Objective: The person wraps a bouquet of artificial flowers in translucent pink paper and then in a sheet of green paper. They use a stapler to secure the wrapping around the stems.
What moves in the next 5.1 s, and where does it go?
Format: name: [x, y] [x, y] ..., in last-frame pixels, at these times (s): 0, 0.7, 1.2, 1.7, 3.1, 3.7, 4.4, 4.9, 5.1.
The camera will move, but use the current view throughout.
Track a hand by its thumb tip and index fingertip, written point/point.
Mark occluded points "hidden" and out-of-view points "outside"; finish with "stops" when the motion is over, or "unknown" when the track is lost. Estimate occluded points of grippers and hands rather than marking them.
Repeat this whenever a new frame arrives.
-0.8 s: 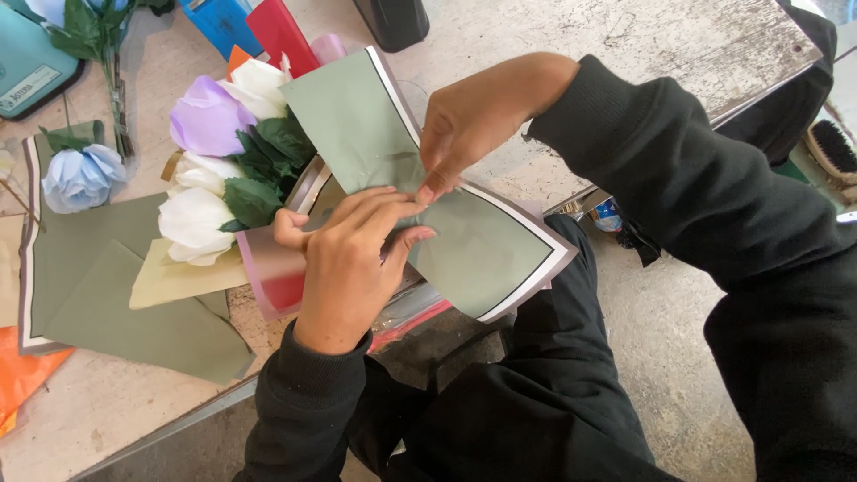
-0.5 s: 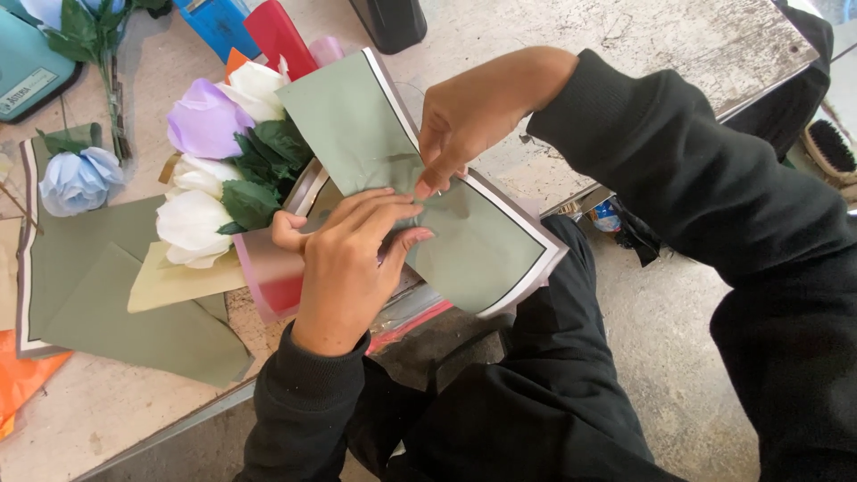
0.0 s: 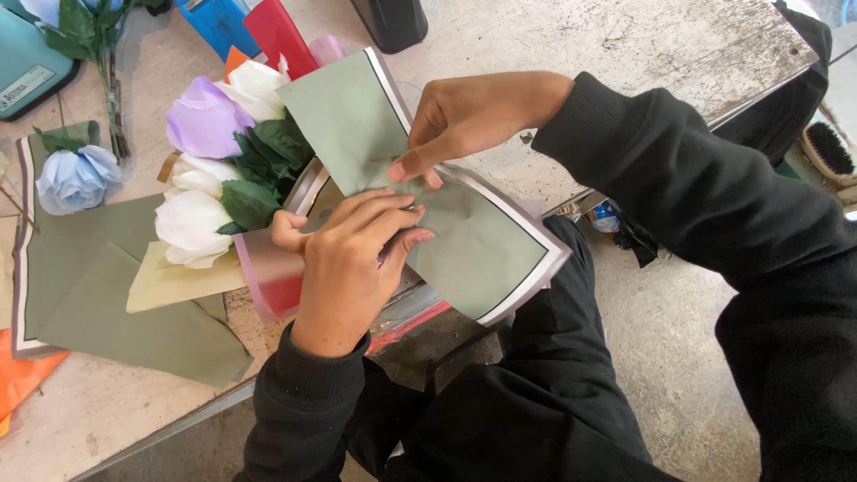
small piece of clear tape: [416, 182] [414, 174] [411, 171] [445, 108] hidden outside outside [424, 473] [409, 456]
left hand: [419, 223]/[419, 230] [416, 222]/[422, 229] [413, 225]/[422, 227] [417, 224]/[427, 213] [464, 473]/[456, 455] outside outside outside/[424, 461] [418, 464]/[414, 452]
right hand: [388, 178]/[444, 192] [381, 166]/[460, 169] [365, 163]/[455, 176] [386, 96]/[465, 118] outside/[446, 458] [437, 478]/[420, 456] outside [427, 480]/[419, 465] [434, 448]/[420, 424]

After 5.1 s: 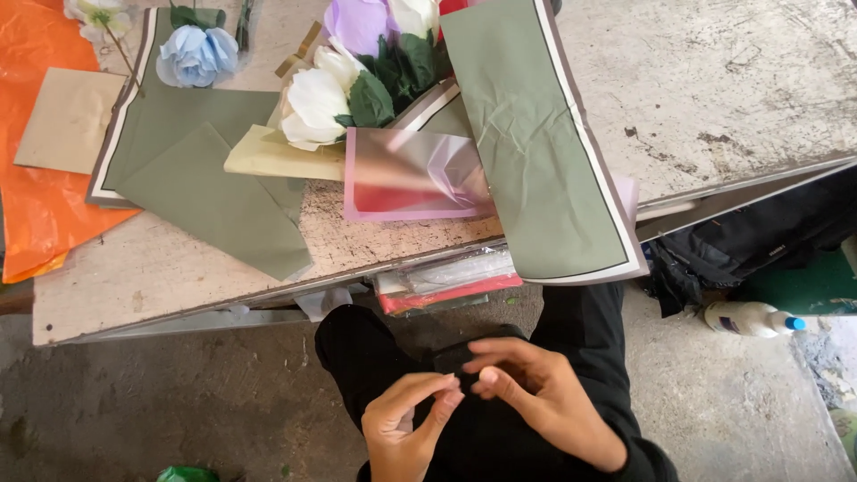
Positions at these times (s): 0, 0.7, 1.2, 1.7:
small piece of clear tape: [453, 384] [472, 372] [463, 395] [479, 399]
left hand: [459, 394]/[458, 382] [471, 385]/[473, 378] [467, 392]/[458, 378] [479, 406]/[481, 401]
right hand: [482, 381]/[467, 361] [478, 376]/[477, 353] [470, 401]/[458, 359] [477, 396]/[474, 359]

